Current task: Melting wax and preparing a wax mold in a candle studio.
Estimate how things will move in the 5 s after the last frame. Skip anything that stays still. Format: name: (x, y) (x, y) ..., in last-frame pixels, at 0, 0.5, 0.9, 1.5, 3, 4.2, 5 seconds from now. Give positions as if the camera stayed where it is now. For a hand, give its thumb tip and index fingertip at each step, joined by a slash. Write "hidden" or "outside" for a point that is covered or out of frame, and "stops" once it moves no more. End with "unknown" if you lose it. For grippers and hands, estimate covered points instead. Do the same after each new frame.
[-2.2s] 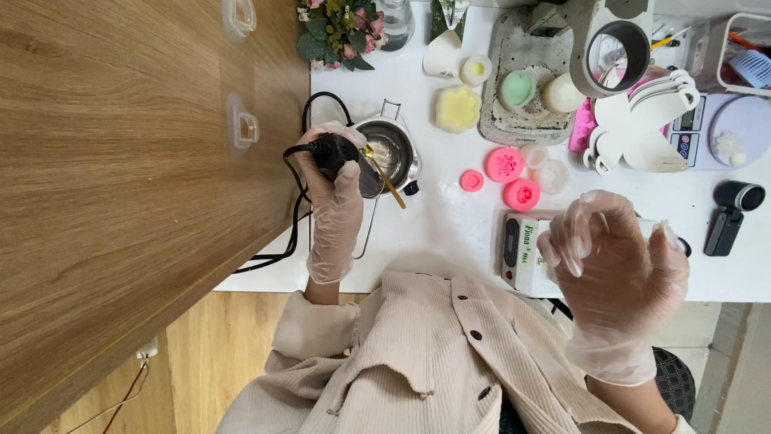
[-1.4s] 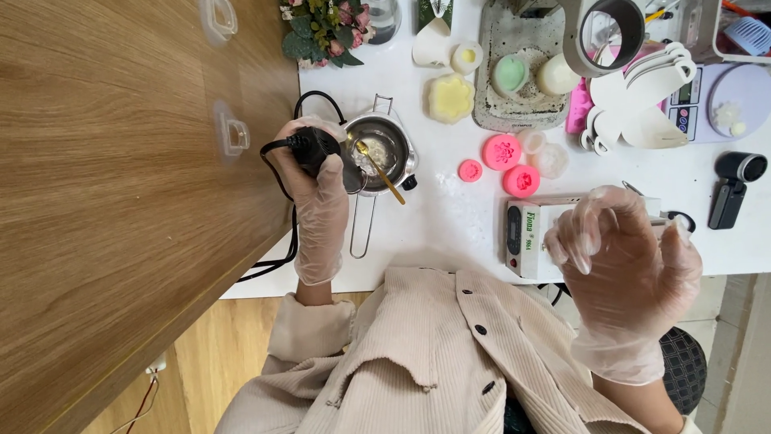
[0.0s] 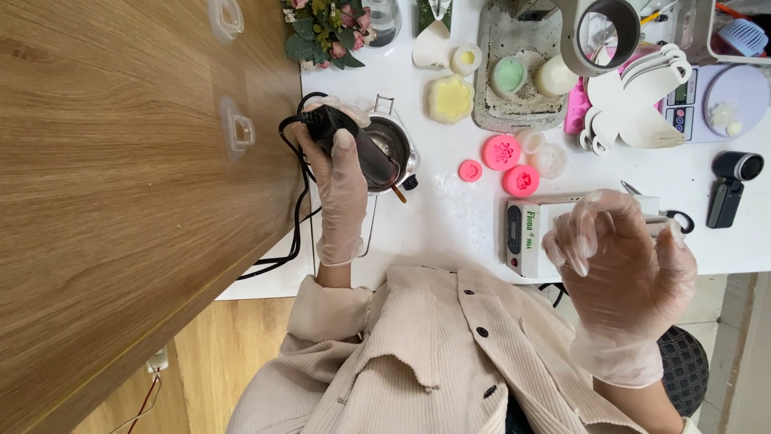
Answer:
black heat gun with red nozzle: (352, 145) (342, 147) (357, 132) (354, 271) (272, 289) stops
steel melting pot with wire handle: (383, 151) (383, 151) (383, 151) (383, 151) (383, 151) (360, 156) (360, 156)
small gold spoon: (398, 194) (398, 194) (398, 194) (398, 194) (366, 156) (359, 175) (361, 159)
left hand: (345, 132)/(330, 111) (357, 143)/(329, 119) (393, 127)/(356, 105) (387, 258)/(353, 238) (326, 280)/(314, 269) (353, 232)/(367, 234) (356, 228)/(362, 238)
right hand: (678, 230)/(594, 225) (696, 241)/(607, 228) (712, 265)/(624, 250) (439, 224)/(441, 216) (395, 134)/(387, 141) (380, 145)/(373, 153) (385, 129)/(382, 135)

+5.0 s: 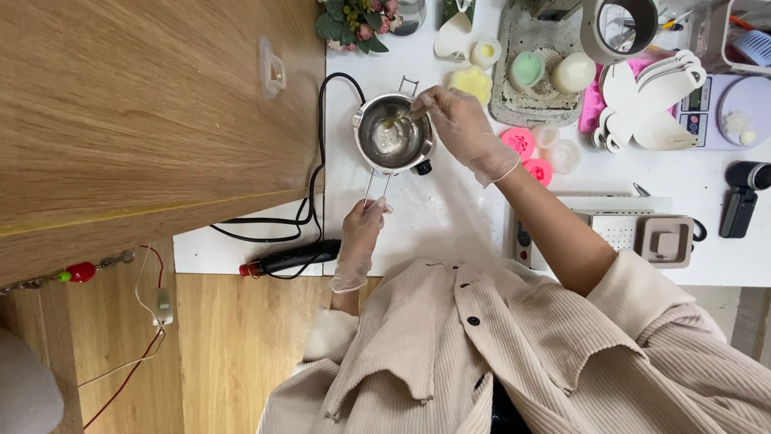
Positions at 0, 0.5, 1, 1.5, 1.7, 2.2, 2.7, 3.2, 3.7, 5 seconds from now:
small gold spoon: (405, 116) (407, 128) (414, 114) (404, 121) (406, 117) (402, 120) (398, 141) (410, 122) (409, 132) (408, 132)
right hand: (427, 93)/(422, 102) (422, 106)/(416, 120) (429, 95)/(426, 104) (423, 94)/(419, 103) (420, 94)/(416, 104) (423, 96)/(418, 105) (414, 105)/(409, 114) (417, 100)/(416, 111) (421, 99)/(415, 109) (418, 104)/(416, 118)

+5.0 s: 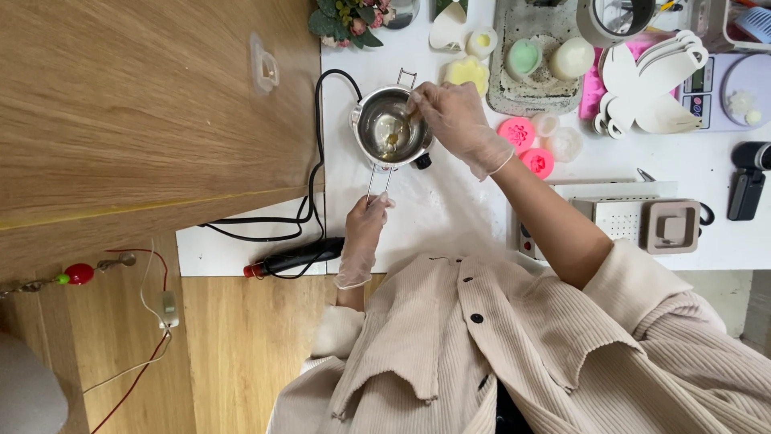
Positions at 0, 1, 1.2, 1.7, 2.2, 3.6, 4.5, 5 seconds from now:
steel melting pot with wire handle: (392, 127) (391, 127) (392, 128) (390, 130) (400, 129) (444, 129) stops
small gold spoon: (404, 125) (403, 122) (400, 124) (403, 116) (410, 118) (419, 138) (426, 133) (437, 133)
left hand: (386, 195)/(391, 206) (384, 196)/(391, 207) (384, 196)/(389, 206) (381, 197)/(387, 208) (389, 196)/(394, 206) (469, 213)/(452, 202) (447, 212)/(428, 204) (402, 180)/(371, 165)
right hand: (413, 97)/(412, 112) (410, 95)/(407, 105) (410, 96)/(407, 103) (406, 100)/(409, 110) (418, 88)/(416, 100) (429, 116)/(425, 113) (440, 139)/(432, 130) (447, 112)/(443, 115)

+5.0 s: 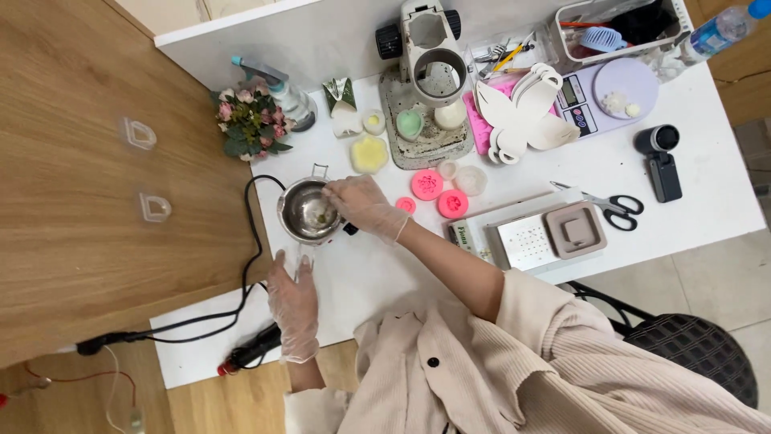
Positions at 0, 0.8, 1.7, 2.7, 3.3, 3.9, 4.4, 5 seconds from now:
steel melting pot with wire handle: (312, 211) (292, 203) (287, 202) stops
small gold spoon: (326, 210) (315, 196) (294, 200) (303, 207) (310, 204) stops
left hand: (305, 260)/(279, 253) (306, 249)/(324, 260) (309, 252)/(317, 268) stops
right hand: (327, 192)/(330, 193) (318, 177)/(322, 188) (308, 214)/(297, 199) (310, 194)/(314, 197) (322, 181)/(324, 193) stops

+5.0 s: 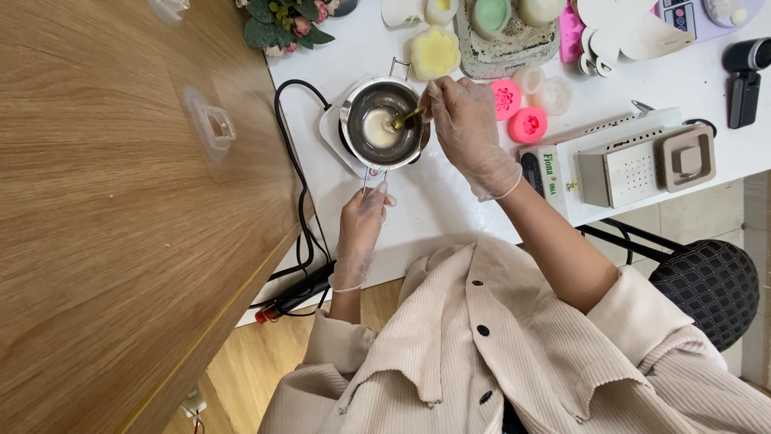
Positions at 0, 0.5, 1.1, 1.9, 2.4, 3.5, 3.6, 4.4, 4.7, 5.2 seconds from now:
steel melting pot with wire handle: (384, 124) (383, 122) (385, 122) (385, 120) (400, 123) (659, 137) (675, 141) (669, 173) (674, 175) (682, 172)
small gold spoon: (411, 116) (411, 120) (397, 122) (401, 123) (430, 113) (762, 145) (766, 152) (754, 169) stops
left hand: (385, 185)/(391, 205) (383, 184)/(390, 205) (384, 184)/(392, 204) (383, 183)/(390, 202) (397, 192)/(391, 209) (616, 212)/(588, 223) (630, 217)/(602, 223) (635, 241)/(614, 252) (641, 243)/(623, 254) (648, 239)/(632, 258)
right hand: (429, 88)/(429, 104) (425, 84)/(424, 100) (416, 85)/(413, 99) (414, 81)/(415, 99) (453, 95)/(446, 106) outside outside outside/(763, 161) stops

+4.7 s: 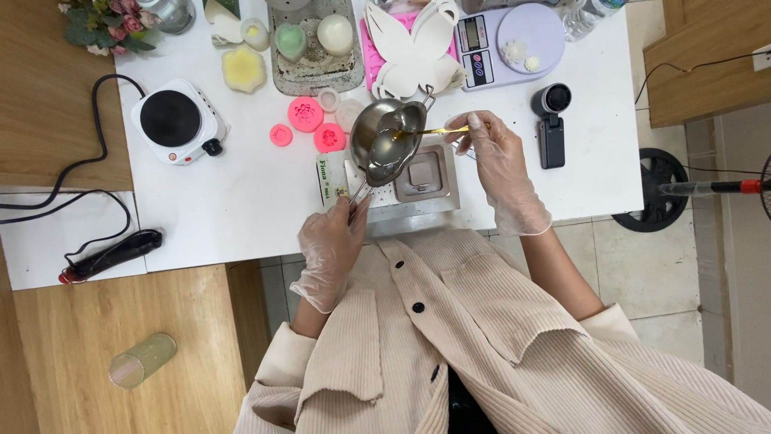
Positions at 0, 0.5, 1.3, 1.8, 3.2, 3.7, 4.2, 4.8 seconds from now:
right hand: (471, 116)/(450, 125) (478, 115)/(457, 125) (474, 115)/(453, 125) (474, 115)/(453, 125) (478, 116)/(457, 124) (477, 115)/(457, 125) (469, 126)/(454, 127) (462, 143)/(459, 127)

